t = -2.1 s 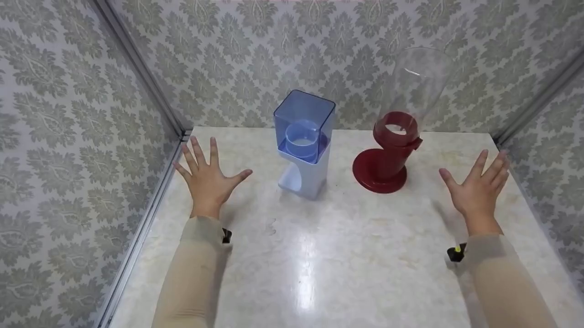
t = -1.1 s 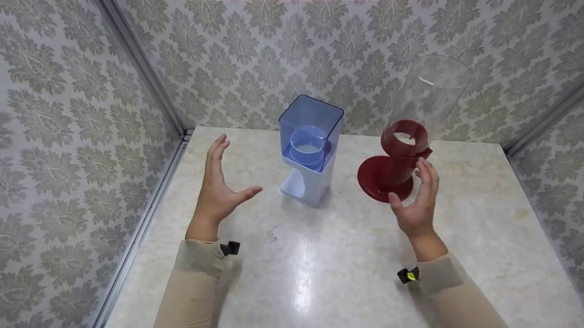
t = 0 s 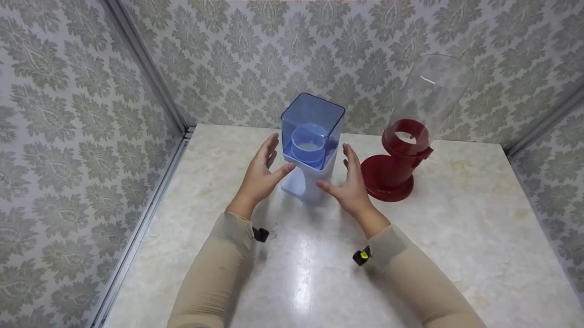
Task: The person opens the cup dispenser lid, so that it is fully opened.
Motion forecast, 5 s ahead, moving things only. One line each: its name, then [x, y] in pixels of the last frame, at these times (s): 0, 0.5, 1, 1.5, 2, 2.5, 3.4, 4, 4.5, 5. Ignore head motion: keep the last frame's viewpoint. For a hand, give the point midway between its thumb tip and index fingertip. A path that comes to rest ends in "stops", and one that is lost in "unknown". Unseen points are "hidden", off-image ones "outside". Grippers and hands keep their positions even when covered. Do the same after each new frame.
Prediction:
light blue cup dispenser base: [308, 174] [308, 175] [308, 179] [310, 184] [313, 185] [315, 189] [314, 190] [317, 191] stops
translucent blue square lid: [312, 127] [312, 127] [313, 135] [316, 141] [319, 143] [320, 146] [320, 146] [324, 148] stops
left hand: [280, 147] [287, 149] [286, 158] [292, 155] [296, 163] [295, 169] [289, 169] [293, 177] [298, 161] [305, 165]
right hand: [327, 160] [314, 154] [318, 159] [318, 163] [321, 168] [328, 172] [332, 168] [337, 165] [329, 166] [325, 165]

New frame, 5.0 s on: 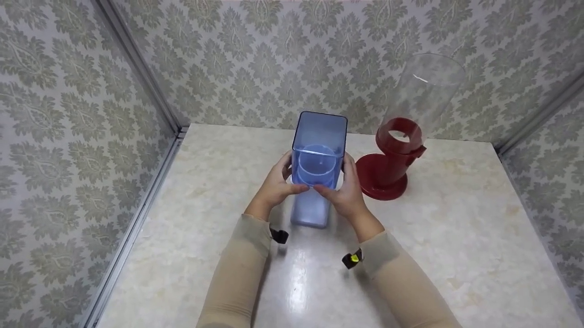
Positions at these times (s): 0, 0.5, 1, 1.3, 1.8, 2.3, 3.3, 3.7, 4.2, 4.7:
translucent blue square lid: [319, 148] [323, 148] [325, 149] [325, 149] [326, 148] [326, 149] [318, 153] [315, 158] stops
left hand: [299, 164] [302, 167] [307, 171] [291, 167] [298, 164] [299, 169] [298, 177] stops
right hand: [319, 164] [323, 169] [328, 167] [338, 165] [323, 161] [326, 163] [324, 158] stops

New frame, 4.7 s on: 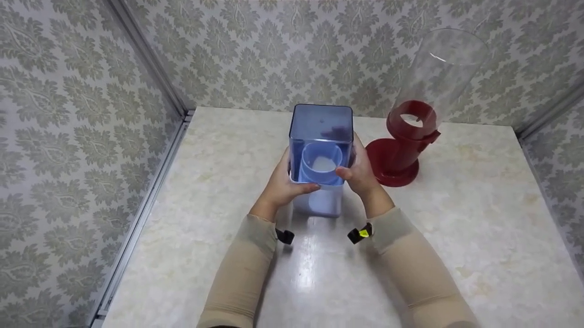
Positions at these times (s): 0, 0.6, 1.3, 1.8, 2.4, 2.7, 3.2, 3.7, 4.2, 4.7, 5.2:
translucent blue square lid: [321, 142] [319, 143] [318, 145] [318, 147] [317, 146] [316, 145] [316, 143] [331, 99] [333, 102] [329, 121] [329, 136]
right hand: [329, 143] [336, 132] [329, 136] [329, 139] [327, 142] [327, 138] [329, 138] [347, 99] [345, 100] [339, 119] [340, 132]

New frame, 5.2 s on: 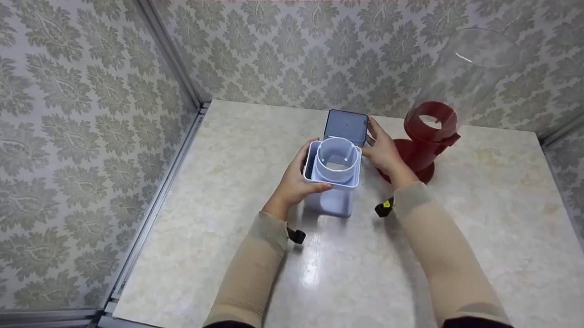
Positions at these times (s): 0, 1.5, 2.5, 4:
left hand: [320, 159] [319, 159] [370, 196] [413, 131]
right hand: [355, 131] [353, 132] [456, 144] [443, 133]

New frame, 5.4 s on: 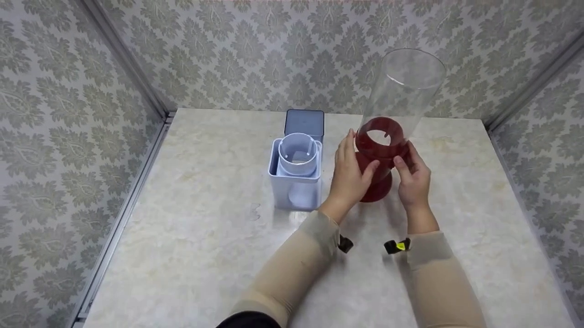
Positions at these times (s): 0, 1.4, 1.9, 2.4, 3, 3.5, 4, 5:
red cup dispenser base: [378, 161] [381, 171] [384, 175] [388, 177] stops
clear cylindrical lid: [401, 97] [408, 109] [416, 113] [420, 117] [421, 117] [422, 118] [427, 121] [427, 121]
left hand: [361, 143] [369, 149] [370, 159] [368, 157] [367, 145] [370, 152] [377, 163] [370, 139]
right hand: [397, 147] [402, 148] [404, 147] [416, 142] [396, 166] [400, 162] [404, 163] [405, 155]

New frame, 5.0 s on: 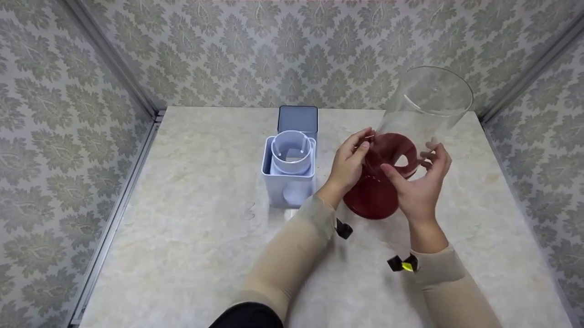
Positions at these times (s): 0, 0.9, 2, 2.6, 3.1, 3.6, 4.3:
left hand: [364, 134] [366, 155] stops
right hand: [399, 151] [400, 143] [444, 103] [435, 95] [436, 97] [439, 99] [443, 92]

